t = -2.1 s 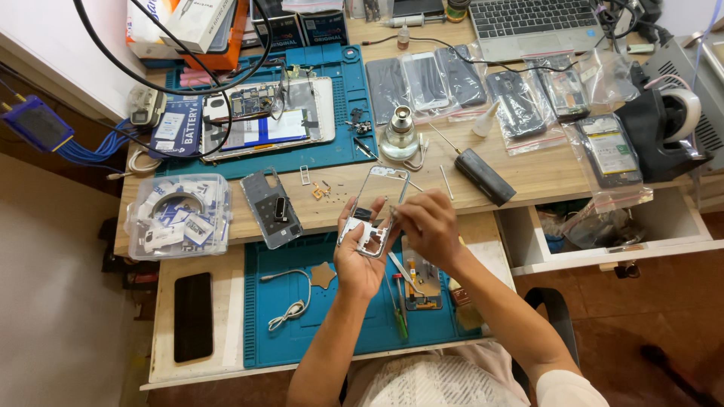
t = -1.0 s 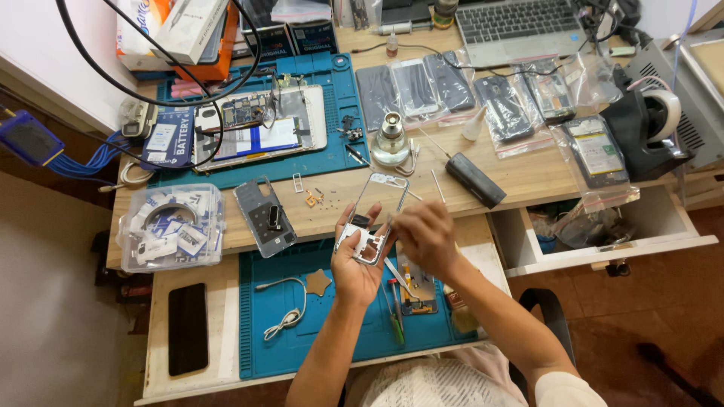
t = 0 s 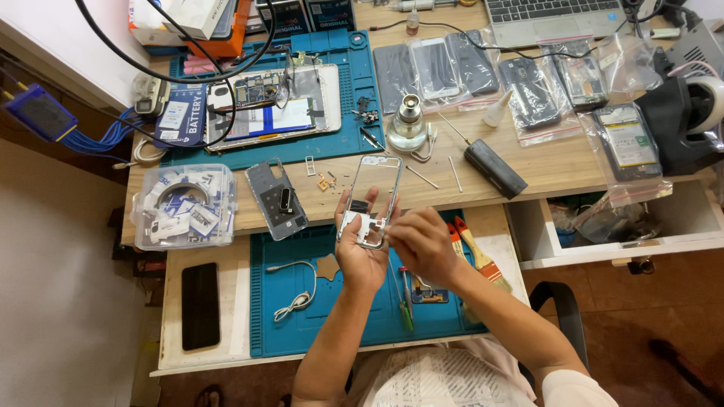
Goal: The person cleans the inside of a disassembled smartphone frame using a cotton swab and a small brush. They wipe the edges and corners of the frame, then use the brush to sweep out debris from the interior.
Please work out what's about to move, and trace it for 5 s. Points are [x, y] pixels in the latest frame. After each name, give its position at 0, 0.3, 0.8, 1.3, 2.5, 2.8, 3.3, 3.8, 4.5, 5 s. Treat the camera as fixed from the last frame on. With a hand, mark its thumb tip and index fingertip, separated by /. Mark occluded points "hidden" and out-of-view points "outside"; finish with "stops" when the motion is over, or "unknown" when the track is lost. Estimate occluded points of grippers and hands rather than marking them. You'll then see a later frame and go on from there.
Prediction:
silver smartphone frame: [370, 201] [343, 202] [342, 205] [350, 204] [371, 209] [387, 214] stops
crumpled white tissue: [382, 226] [451, 174] [444, 167] stops
silver pen-shaped precision knife: hidden [427, 233] [427, 233] [430, 233] [475, 243] [453, 241] stops
left hand: [360, 219]/[348, 192] [333, 221]/[318, 195] [328, 221]/[319, 197] [332, 219]/[326, 196] [348, 223]/[347, 198] [361, 225]/[366, 201] stops
right hand: [385, 233]/[383, 234] [451, 175]/[452, 171] [486, 146]/[479, 149] [445, 240]/[452, 241] [438, 244]/[429, 236] [422, 234]/[416, 225] [413, 238]/[413, 230] [414, 235]/[413, 224] [419, 236]/[418, 226] [419, 238]/[418, 228]

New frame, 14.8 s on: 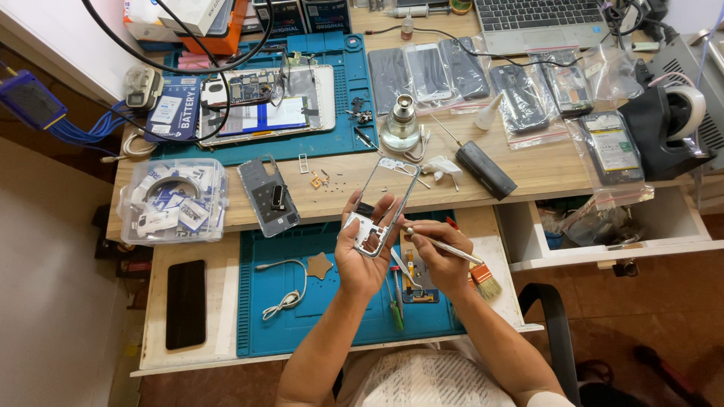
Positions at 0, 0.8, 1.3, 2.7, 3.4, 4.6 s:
silver pen-shaped precision knife: [441, 244] [446, 240] [449, 242] [454, 238] [450, 245] [436, 252]
right hand: [414, 237]/[413, 228] [423, 229]/[424, 222] [422, 231]/[426, 227] [431, 223]/[432, 216] [423, 232]/[427, 229] [405, 244]/[406, 237]

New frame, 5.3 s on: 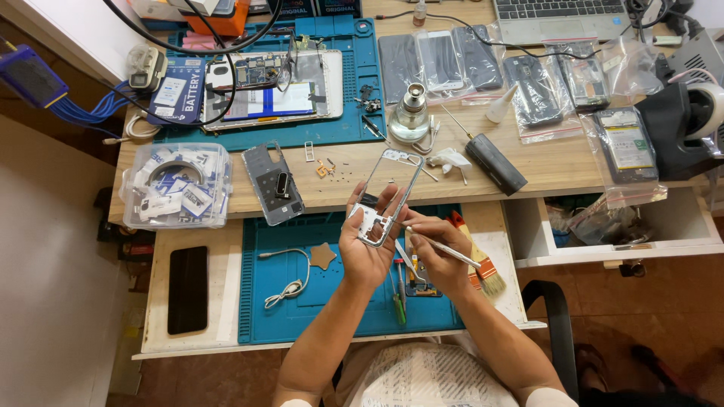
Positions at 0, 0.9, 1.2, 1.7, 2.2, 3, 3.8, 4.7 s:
right hand: [413, 236]/[411, 229] [403, 248]/[403, 241] [407, 244]/[407, 238] stops

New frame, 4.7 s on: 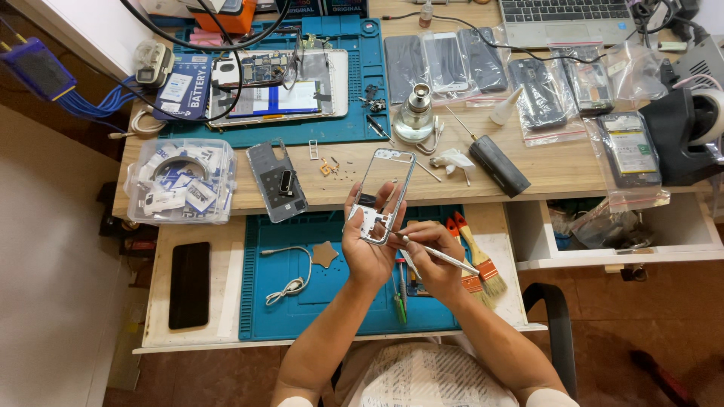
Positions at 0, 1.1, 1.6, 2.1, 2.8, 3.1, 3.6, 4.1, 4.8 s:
silver smartphone frame: [382, 196] [382, 196] [382, 196] [376, 195] [377, 195] [374, 195] [374, 195] [371, 194] [373, 183]
left hand: [360, 210]/[358, 184] [360, 211]/[358, 183] [360, 210]/[358, 183] [357, 213]/[351, 184] [358, 213]/[351, 184] [357, 213]/[349, 184] [357, 214]/[349, 184] [355, 214]/[346, 184] [369, 224]/[338, 185]
right hand: [412, 242]/[411, 237] [410, 243]/[409, 238] [409, 244]/[409, 239] [409, 245]/[409, 240] [414, 242]/[413, 237] [410, 245]/[410, 240] [412, 244]/[412, 238] [409, 247]/[409, 241] [409, 234]/[423, 220]

